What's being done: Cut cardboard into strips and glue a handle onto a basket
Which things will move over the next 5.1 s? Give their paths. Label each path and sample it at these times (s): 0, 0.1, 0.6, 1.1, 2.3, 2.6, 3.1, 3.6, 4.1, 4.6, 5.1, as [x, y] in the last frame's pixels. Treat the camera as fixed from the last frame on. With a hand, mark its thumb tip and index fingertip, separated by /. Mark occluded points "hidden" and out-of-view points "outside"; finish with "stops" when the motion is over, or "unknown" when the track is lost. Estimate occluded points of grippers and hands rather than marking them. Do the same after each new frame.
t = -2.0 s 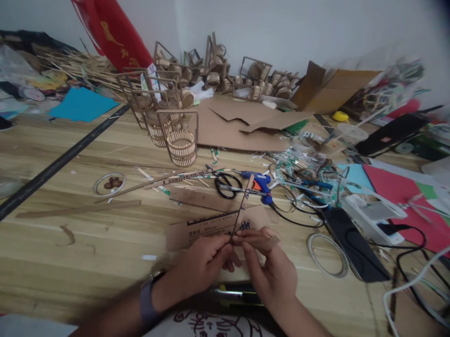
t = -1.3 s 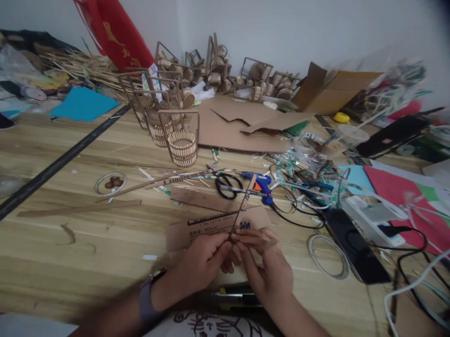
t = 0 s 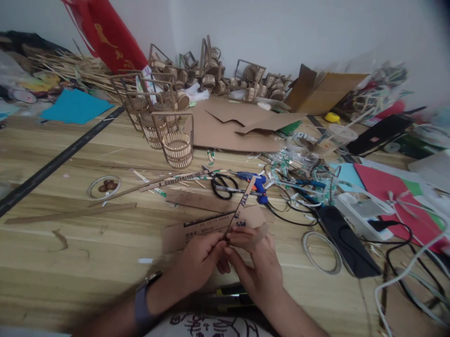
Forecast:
corrugated cardboard strip: [237, 211] [235, 211] [236, 212] [237, 213] [232, 220] [221, 203] [225, 204] [236, 215] [240, 218] [238, 221] [233, 230]
thin curled brown paper strip: [255, 237] [254, 236] [261, 242] [263, 247] [256, 237] [239, 209] [248, 221] [267, 222] [268, 254] [264, 248] [263, 240]
yellow and black utility knife: [232, 296] [232, 296] [232, 296] [232, 296] [232, 296] [232, 297] [266, 225] [269, 225] stops
left hand: [231, 240]/[230, 259] [231, 239]/[229, 258] [234, 244]/[232, 263] [231, 243]/[232, 260] [228, 242]/[229, 261] [219, 223]/[219, 238] [220, 229]/[224, 240] [227, 241]/[235, 247] [229, 242]/[230, 264] [231, 242]/[228, 264] [232, 249]/[230, 273]
right hand: [233, 244]/[228, 244] [232, 243]/[227, 243] [242, 240]/[236, 245] [240, 242]/[232, 243] [240, 239]/[235, 241] [243, 295]/[231, 276] [265, 237]/[266, 224] [234, 243]/[229, 244] [240, 247]/[231, 249] [237, 247]/[231, 249] [246, 246]/[241, 248]

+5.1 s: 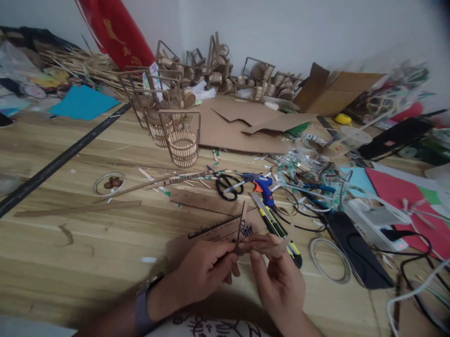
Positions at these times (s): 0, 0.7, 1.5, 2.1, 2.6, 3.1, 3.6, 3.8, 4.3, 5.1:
left hand: [238, 253]/[235, 277] [240, 253]/[238, 275] [238, 252]/[236, 272] [239, 249]/[236, 268] [243, 252]/[237, 269] [240, 250]/[234, 272] [240, 249]/[236, 267] [239, 250]/[235, 269] [241, 250]/[240, 263] [242, 251]/[239, 262]
right hand: [252, 251]/[247, 253] [250, 250]/[244, 251] [248, 251]/[241, 254] [243, 251]/[237, 251] [247, 252]/[241, 253] [245, 250]/[239, 250] [241, 251]/[236, 250] [244, 250]/[237, 250] stops

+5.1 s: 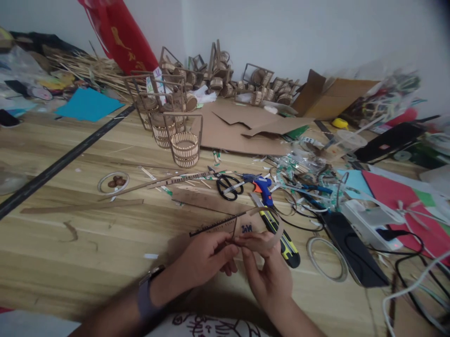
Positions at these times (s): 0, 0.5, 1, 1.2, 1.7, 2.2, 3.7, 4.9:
corrugated cardboard strip: [233, 236] [237, 231] [238, 227] [236, 225] [235, 229] [234, 229] [231, 230] [246, 239]
thin curled brown paper strip: [275, 239] [278, 237] [277, 237] [274, 234] [273, 239] [274, 240] [274, 239] [272, 222]
left hand: [242, 246]/[239, 259] [239, 240]/[234, 261] [245, 237]/[237, 255] [242, 236]/[234, 256] [242, 241]/[239, 254] [239, 239]/[235, 257] [236, 236]/[236, 250] [242, 245]/[236, 263]
right hand: [247, 245]/[240, 244] [246, 240]/[239, 241] [246, 241]/[241, 239] [242, 239]/[237, 237] [245, 240]/[241, 240] [245, 239]/[240, 237] [245, 239]/[239, 236] [254, 233]/[252, 235]

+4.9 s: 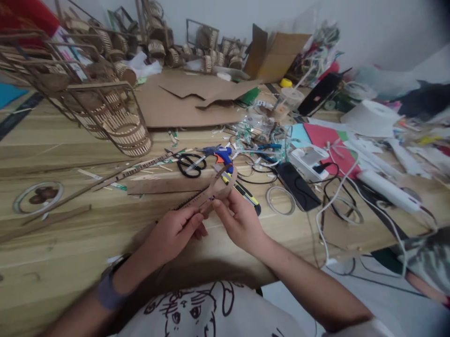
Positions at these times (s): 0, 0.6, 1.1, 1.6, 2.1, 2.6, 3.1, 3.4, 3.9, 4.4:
corrugated cardboard strip: [204, 208] [209, 233] [208, 239] [205, 249] [204, 222] [210, 222] [112, 195] [72, 194] [87, 209] [87, 209]
thin curled brown paper strip: [229, 185] [299, 242] [335, 202] [348, 187] hidden hidden hidden hidden hidden hidden
long printed cardboard strip: [112, 179] [112, 179] [112, 179] [112, 179] [112, 179] [112, 179] [112, 179] [112, 179] [118, 175] [139, 188]
left hand: [205, 215]/[204, 232] [210, 232]/[207, 248] [207, 239]/[198, 260] [206, 250]/[195, 272] [206, 223]/[190, 253] [202, 229]/[190, 265] [80, 231]/[82, 269] [53, 215]/[62, 230] [110, 183]/[123, 183] [135, 195]/[143, 194]
right hand: [213, 201]/[213, 203] [296, 274]/[287, 268] unknown

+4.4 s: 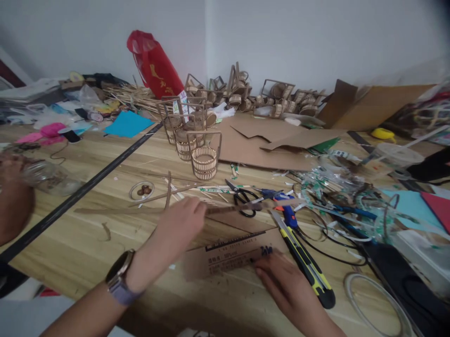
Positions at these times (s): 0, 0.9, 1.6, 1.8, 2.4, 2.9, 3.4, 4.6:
long printed cardboard strip: [204, 211] [245, 212] [230, 194] [231, 195] [238, 191] [241, 199] [249, 208] [250, 210]
left hand: [199, 216]/[203, 216] [262, 250]/[255, 255] [257, 246]/[248, 248] [257, 250]/[247, 250] [255, 253]/[250, 251] [257, 251]/[251, 250] stops
right hand: [259, 269]/[255, 272] [259, 266]/[252, 264] [260, 267]/[252, 268] [259, 266]/[252, 269] [257, 268]/[253, 274] [263, 270]/[259, 277] [261, 272]/[258, 280] [258, 270]/[257, 285]

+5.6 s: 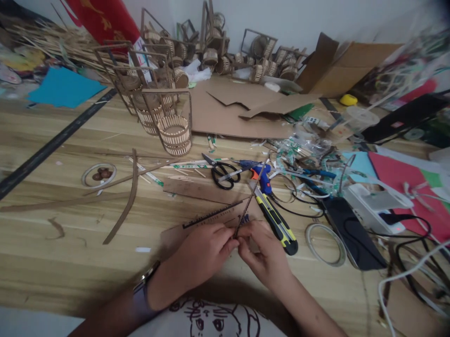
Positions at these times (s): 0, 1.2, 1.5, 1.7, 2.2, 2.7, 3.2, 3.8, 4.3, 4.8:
left hand: [232, 239]/[233, 248] [232, 239]/[229, 255] [239, 238]/[233, 255] [237, 239]/[230, 255] [241, 242]/[233, 255] [241, 237]/[242, 251] [242, 238]/[244, 251] [241, 242]/[240, 260] [242, 238]/[238, 252] [242, 243]/[240, 263]
right hand: [241, 235]/[240, 246] [241, 242]/[240, 236] [246, 240]/[238, 239] [247, 240]/[240, 240] [246, 237]/[243, 242] [246, 240]/[237, 241] [250, 236]/[243, 237] [254, 239]/[248, 240] [244, 241]/[239, 238] [257, 235]/[250, 237]

